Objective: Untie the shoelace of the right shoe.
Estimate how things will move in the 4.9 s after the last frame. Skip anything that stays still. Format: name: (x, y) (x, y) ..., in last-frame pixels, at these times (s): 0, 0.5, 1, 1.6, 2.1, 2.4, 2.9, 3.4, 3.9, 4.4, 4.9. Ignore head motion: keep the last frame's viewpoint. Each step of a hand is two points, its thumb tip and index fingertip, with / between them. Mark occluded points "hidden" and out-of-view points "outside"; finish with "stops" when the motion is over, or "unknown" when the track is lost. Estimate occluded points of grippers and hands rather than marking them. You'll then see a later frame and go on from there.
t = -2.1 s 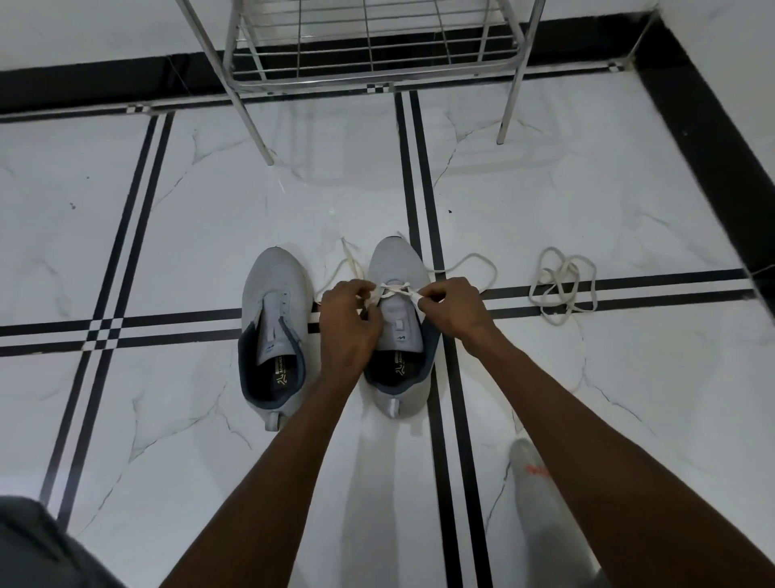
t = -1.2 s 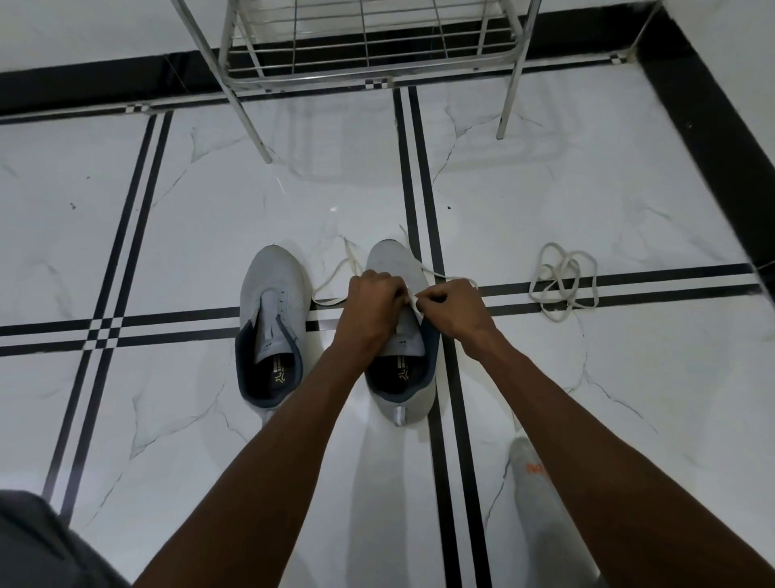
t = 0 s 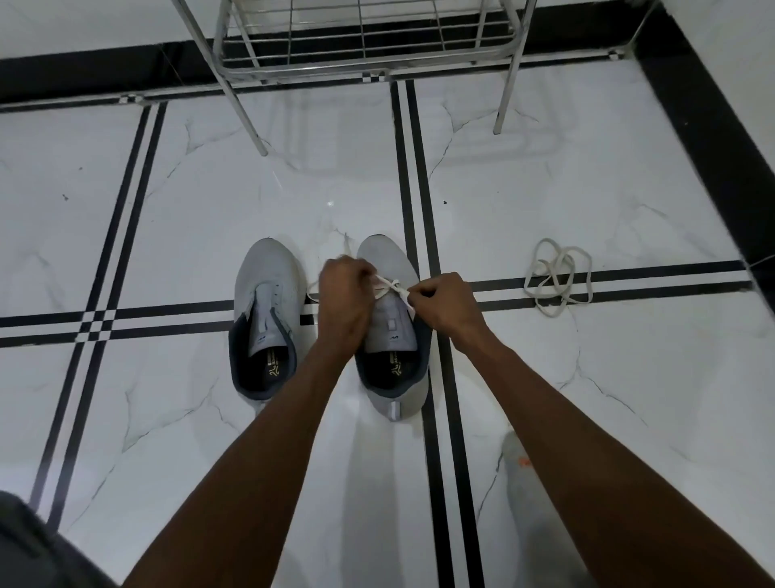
single white shoelace: (383, 284) (331, 274) (350, 270) (361, 278) (346, 271) (395, 286) (401, 285) (399, 285) (397, 284) (403, 287) (378, 289)
left hand: (362, 279)/(372, 273) (378, 294)/(383, 294) (387, 306)/(377, 300) (367, 293)/(367, 292) (369, 295)/(368, 293) (370, 293)/(370, 294) (367, 297)/(366, 297) (361, 296)/(361, 296) (357, 298)/(357, 298) (357, 300)/(356, 300) (354, 300)/(356, 288)
right hand: (413, 294)/(407, 303) (410, 297)/(406, 310) (401, 300)/(402, 285) (417, 277)/(418, 290) (382, 288)/(388, 298) (441, 268)/(447, 261) (460, 269)/(458, 271) (450, 271)/(449, 274) (430, 266)/(435, 274) (429, 265)/(456, 254) (405, 295)/(399, 297)

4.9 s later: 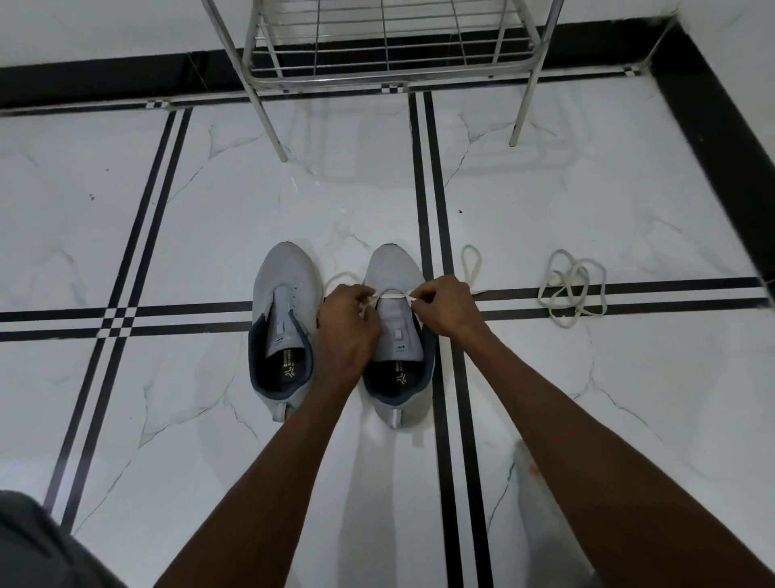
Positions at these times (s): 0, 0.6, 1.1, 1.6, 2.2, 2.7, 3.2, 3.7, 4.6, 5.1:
single white shoelace: (395, 295) (401, 293) (404, 296) (404, 297) (342, 292) (373, 278) (367, 287) (370, 290) (333, 298) (333, 290)
left hand: (371, 305)/(373, 294) (380, 285)/(381, 292) (393, 295)/(393, 298) (391, 301)/(395, 305) (393, 297)/(396, 294) (357, 273)/(355, 259) (315, 278)/(312, 270) (340, 285)/(345, 281) (384, 303)/(385, 307) (365, 296)/(372, 288)
right hand: (421, 301)/(414, 304) (423, 301)/(415, 304) (419, 302)/(413, 307) (414, 301)/(411, 302) (413, 300)/(408, 304) (421, 303)/(418, 315) (425, 300)/(418, 309) (421, 299)/(415, 311) (404, 307)/(412, 321) (415, 309)/(415, 311)

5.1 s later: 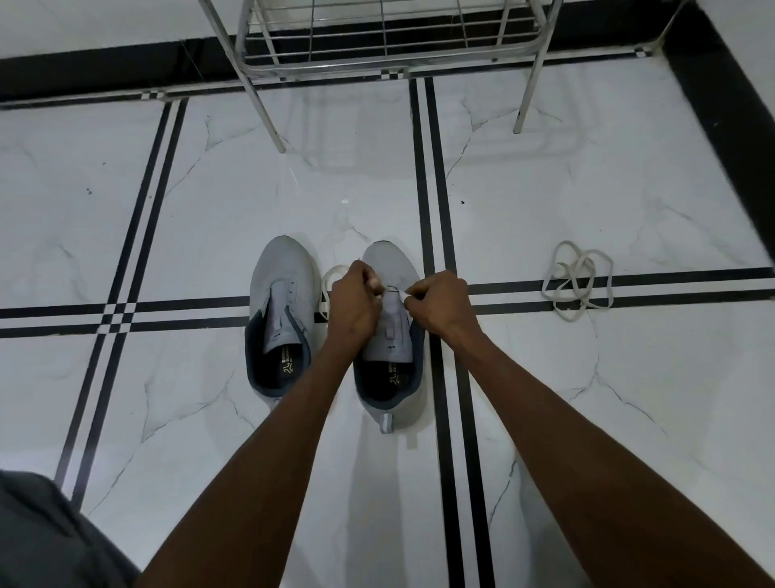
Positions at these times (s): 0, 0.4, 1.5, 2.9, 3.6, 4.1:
single white shoelace: (332, 285) (370, 297) (368, 281) (396, 276) (404, 267) (415, 269)
left hand: (364, 291)/(371, 283) (378, 245)/(378, 249) (366, 303)/(358, 307) (359, 298)/(367, 308) (371, 293)/(371, 293) (373, 294)/(375, 302)
right hand: (415, 303)/(416, 305) (394, 290)/(405, 270) (388, 296)/(376, 299) (443, 272)/(440, 270) (394, 288)/(399, 287) (440, 282)/(441, 269)

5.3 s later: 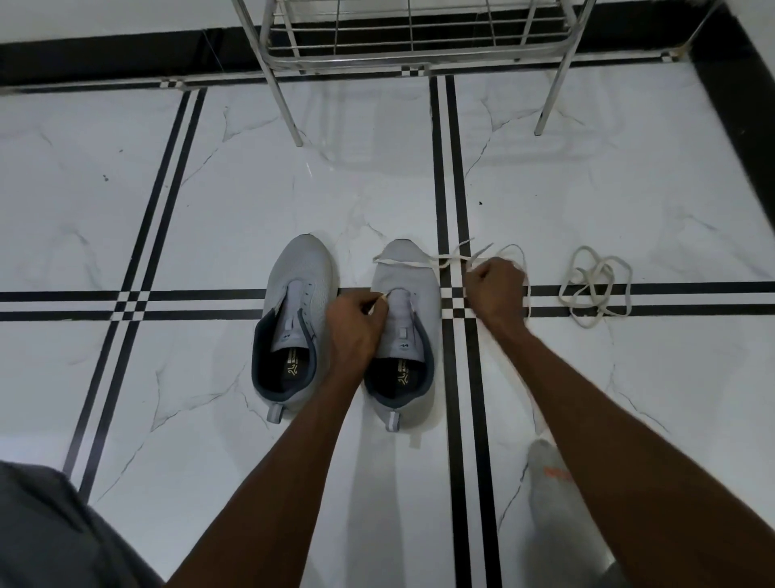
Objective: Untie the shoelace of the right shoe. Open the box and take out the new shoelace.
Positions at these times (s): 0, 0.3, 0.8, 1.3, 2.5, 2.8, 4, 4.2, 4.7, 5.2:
grey sneaker: (402, 333) (403, 333) (413, 318) (413, 318) (413, 318) (413, 318) (381, 328) (422, 307) stops
single white shoelace: (458, 258) (463, 260) (478, 263) (491, 264) (573, 226) (626, 253) (616, 272) stops
left hand: (383, 296)/(387, 308) (386, 293)/(389, 296) (411, 259)/(408, 247) (457, 279)/(455, 264) (540, 220)/(557, 218) (575, 251)/(582, 249) (382, 276)/(360, 258) (380, 162)/(370, 149) outside outside
right hand: (475, 272)/(473, 289) (466, 276)/(466, 277) (483, 295)/(492, 272) (506, 295)/(507, 268) (549, 234)/(544, 221) (630, 255)/(614, 258) (397, 295)/(416, 263) (389, 186)/(404, 167) outside outside

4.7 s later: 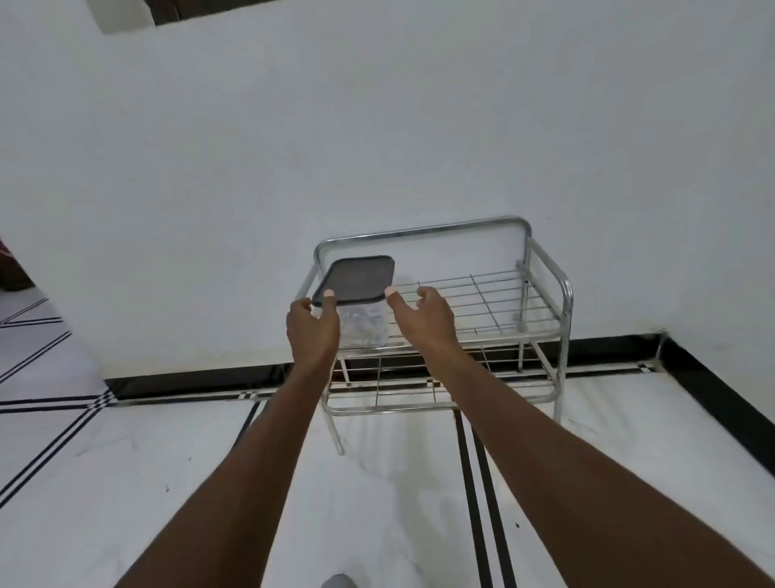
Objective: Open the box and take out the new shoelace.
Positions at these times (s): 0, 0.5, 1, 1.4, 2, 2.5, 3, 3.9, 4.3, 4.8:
clear plastic box: (358, 320) (370, 305) (508, 505) outside outside outside outside stops
dark grey box lid: (355, 279) (366, 258) (504, 429) (527, 579) outside outside (467, 572) (414, 559) (411, 561) (400, 558)
left hand: (328, 293)/(318, 304) (345, 289)/(334, 291) (484, 479)/(461, 447) outside outside outside (437, 566)/(445, 571) (390, 554)/(398, 562) (387, 560)/(391, 560) (377, 559)/(384, 562)
right hand: (390, 288)/(415, 290) (389, 284)/(399, 278) (564, 459)/(562, 453) outside outside outside outside outside outside outside

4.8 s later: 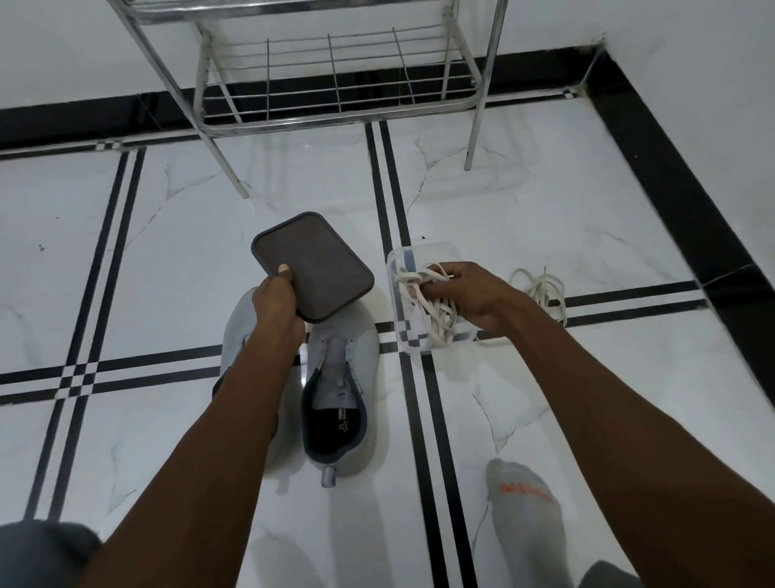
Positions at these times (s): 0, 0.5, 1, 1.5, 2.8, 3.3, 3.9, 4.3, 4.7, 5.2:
clear plastic box: (424, 293) (424, 293) (424, 293) (424, 293) (427, 316) (372, 256) (246, 1) outside outside outside
dark grey box lid: (312, 265) (333, 269) (340, 277) (405, 268) (428, 290) (368, 190) outside outside outside outside
bundle of white shoelaces: (429, 303) (443, 391) (408, 399) stops
left hand: (288, 266)/(296, 268) (309, 265)/(315, 267) (315, 275)/(322, 276) (372, 256)/(367, 253) (390, 279)/(388, 286) (325, 189)/(325, 193) outside outside outside (335, 205)/(343, 205)
right hand: (421, 294)/(411, 288) (425, 390)/(424, 380) (413, 395)/(415, 379) (440, 267)/(439, 270) (458, 295)/(460, 299) (410, 194)/(412, 195) outside outside outside (353, 184)/(353, 180)

